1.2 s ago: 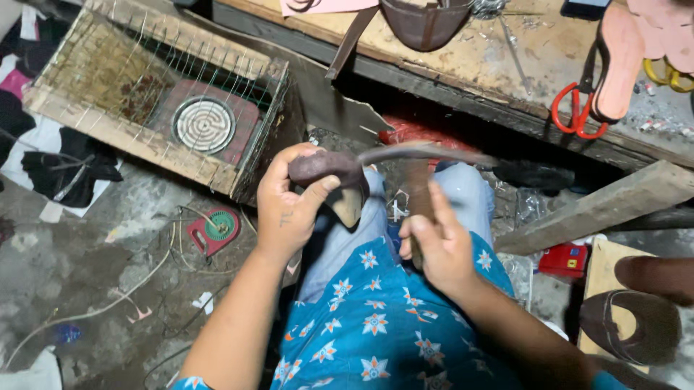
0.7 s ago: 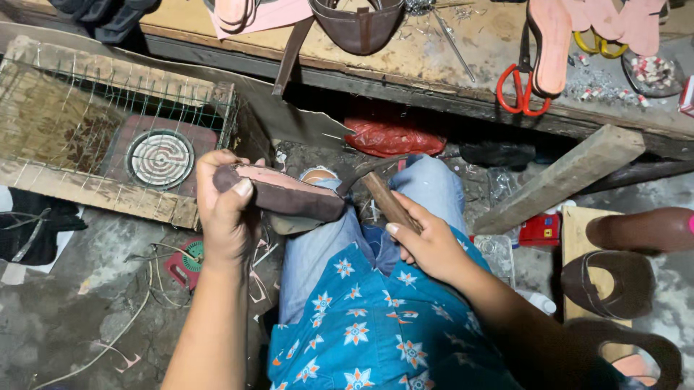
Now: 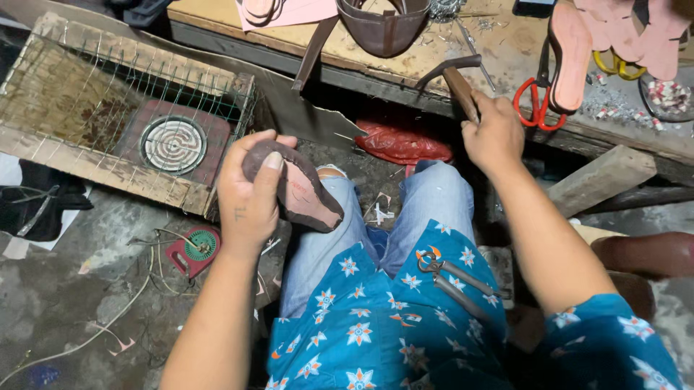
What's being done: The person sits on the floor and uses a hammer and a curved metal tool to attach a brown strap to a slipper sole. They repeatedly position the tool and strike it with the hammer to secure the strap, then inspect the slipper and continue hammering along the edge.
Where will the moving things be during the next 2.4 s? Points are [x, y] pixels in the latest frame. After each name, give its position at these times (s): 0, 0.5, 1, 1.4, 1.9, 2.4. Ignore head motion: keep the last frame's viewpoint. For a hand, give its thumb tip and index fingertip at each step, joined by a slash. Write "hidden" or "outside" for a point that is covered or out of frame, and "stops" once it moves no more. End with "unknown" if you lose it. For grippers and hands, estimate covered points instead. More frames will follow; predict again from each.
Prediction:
brown slipper with pink sole on a last: [298, 187] [298, 178] [330, 190] [350, 201] [348, 192] [342, 177]
metal pincers with gray handles: [453, 282] [448, 283] [412, 262] [378, 260] [381, 256] [392, 249]
left hand: [275, 159]/[272, 136] [269, 138]/[281, 119] [304, 169]/[337, 146] [339, 208]/[365, 177] [357, 196]/[367, 176] [346, 163]/[354, 150]
right hand: [458, 115]/[469, 74] [438, 256]/[451, 231] [409, 273]/[392, 253] [380, 257]/[358, 250] [366, 246]/[365, 254] [383, 245]/[375, 256]

